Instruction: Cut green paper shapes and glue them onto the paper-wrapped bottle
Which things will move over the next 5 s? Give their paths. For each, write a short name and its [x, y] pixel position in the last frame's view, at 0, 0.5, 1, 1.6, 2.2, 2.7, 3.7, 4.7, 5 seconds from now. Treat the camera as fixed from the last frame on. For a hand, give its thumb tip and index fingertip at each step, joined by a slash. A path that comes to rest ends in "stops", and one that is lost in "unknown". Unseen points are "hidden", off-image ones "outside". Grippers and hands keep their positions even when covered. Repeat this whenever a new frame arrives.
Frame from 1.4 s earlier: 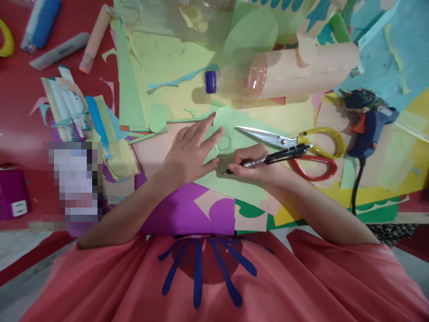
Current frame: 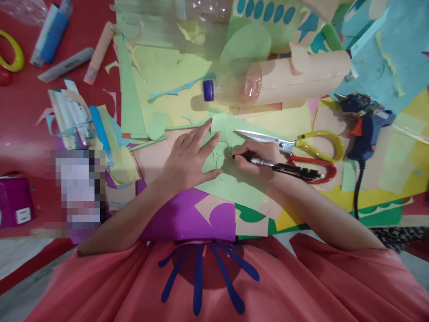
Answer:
left hand: [218, 169]/[221, 135] [220, 169]/[221, 136] [217, 166]/[218, 131] [219, 166]/[218, 132] [218, 166]/[217, 132] [219, 166]/[218, 131] [216, 161]/[213, 127] stops
right hand: [234, 158]/[234, 161] [238, 160]/[241, 164] [235, 156]/[236, 160] [234, 155]/[235, 159] [238, 159]/[242, 164] [238, 164]/[244, 171] [237, 159]/[240, 164] [237, 166]/[244, 174] [237, 166]/[245, 172]

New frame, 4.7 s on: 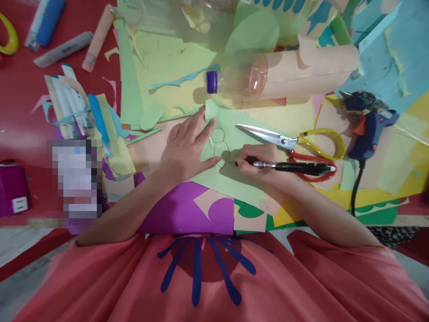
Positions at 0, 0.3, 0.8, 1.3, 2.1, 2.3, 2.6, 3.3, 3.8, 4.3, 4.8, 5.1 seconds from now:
black and silver pen: [279, 166] [280, 165] [277, 170] [290, 153] [279, 154] [273, 156] [272, 155] [272, 157] [270, 158] [272, 158] [276, 154] [273, 156]
light green paper strip with drawn outlines: [218, 138] [218, 138] [218, 138] [217, 138] [228, 168] stops
left hand: [220, 157]/[215, 121] [218, 157]/[214, 121] [221, 157]/[215, 121] [216, 158]/[216, 124] [224, 195]/[234, 172] stops
right hand: [237, 162]/[244, 169] [237, 161]/[245, 167] [236, 165]/[247, 174] [241, 152]/[245, 159] [232, 153]/[246, 164] [230, 157]/[245, 165] [231, 157]/[245, 166] [228, 155]/[243, 164] [227, 149]/[242, 159] [231, 145]/[243, 154] [234, 140]/[244, 150] [233, 141]/[243, 150]

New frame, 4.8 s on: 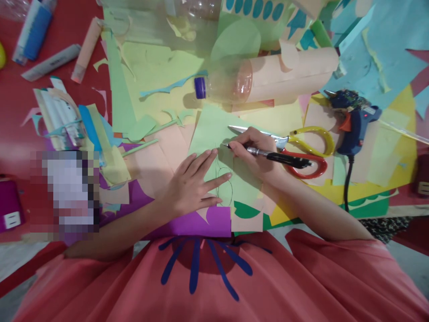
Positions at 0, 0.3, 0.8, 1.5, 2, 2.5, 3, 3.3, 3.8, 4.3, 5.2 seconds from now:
black and silver pen: [267, 155] [265, 157] [266, 156] [272, 156] [271, 156] [273, 155] [274, 155] [278, 152] [271, 154] [271, 152] [276, 149]
right hand: [227, 143]/[237, 152] [226, 144]/[236, 152] [227, 143]/[238, 151] [228, 152]/[241, 163] [229, 153]/[241, 162] [233, 149]/[245, 160] [234, 145]/[244, 156] [233, 142]/[245, 155] [229, 144]/[240, 154] [231, 144]/[244, 155] [233, 145]/[248, 157]

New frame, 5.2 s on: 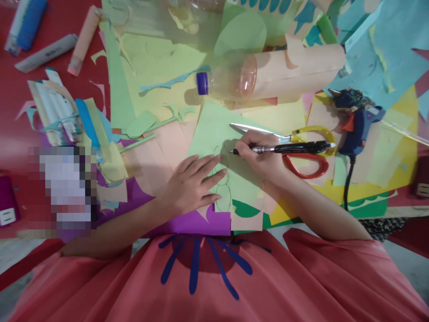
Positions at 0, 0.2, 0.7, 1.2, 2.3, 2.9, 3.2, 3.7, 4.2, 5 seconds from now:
black and silver pen: [278, 148] [275, 150] [277, 152] [273, 152] [273, 153] [274, 161] [259, 160] [263, 164] [266, 169] [196, 168]
light green paper strip with drawn outlines: [221, 176] [220, 176] [220, 168] [220, 168] [220, 168] [219, 166] [217, 165] [220, 162] [216, 167] [165, 141]
left hand: [220, 193]/[224, 172] [220, 192]/[224, 172] [217, 184]/[223, 166] [216, 184]/[225, 169] [217, 185]/[226, 169] [214, 182]/[221, 166] [212, 179]/[214, 166] [214, 182]/[218, 151] [215, 179]/[208, 168] [185, 145]/[179, 163]
right hand: [234, 144]/[249, 156] [234, 142]/[249, 155] [234, 142]/[246, 153] [230, 146]/[241, 154] [229, 149]/[244, 158] [237, 140]/[227, 141] [228, 144]/[224, 136] [228, 149]/[225, 141] [225, 157]/[226, 148] [228, 153]/[222, 156]

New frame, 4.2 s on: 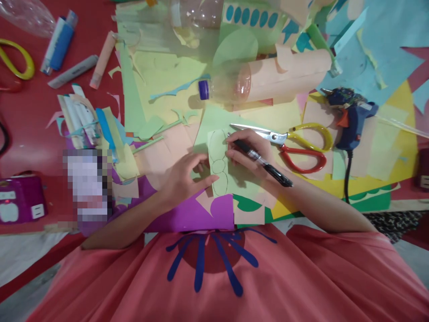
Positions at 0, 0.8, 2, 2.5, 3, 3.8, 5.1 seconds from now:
black and silver pen: [263, 163] [200, 165] stops
light green paper strip with drawn outlines: [218, 165] [172, 142] [170, 151] [171, 150] [174, 157] [174, 144] [192, 130]
scissors with red and yellow handles: [283, 139] [283, 139] [285, 141] [268, 186] [246, 186] [247, 188] [250, 188]
left hand: [217, 175]/[211, 166] [190, 145]/[184, 161] [201, 148]/[202, 169] [209, 143]/[213, 164] [212, 152]/[213, 173] [209, 150]/[210, 166] [219, 152]/[211, 171]
right hand: [226, 155]/[227, 146] [229, 151]/[223, 154] [295, 147]/[284, 137] [277, 205]/[268, 212] [263, 201]/[237, 197] [262, 205]/[235, 194] [267, 204]/[245, 204]

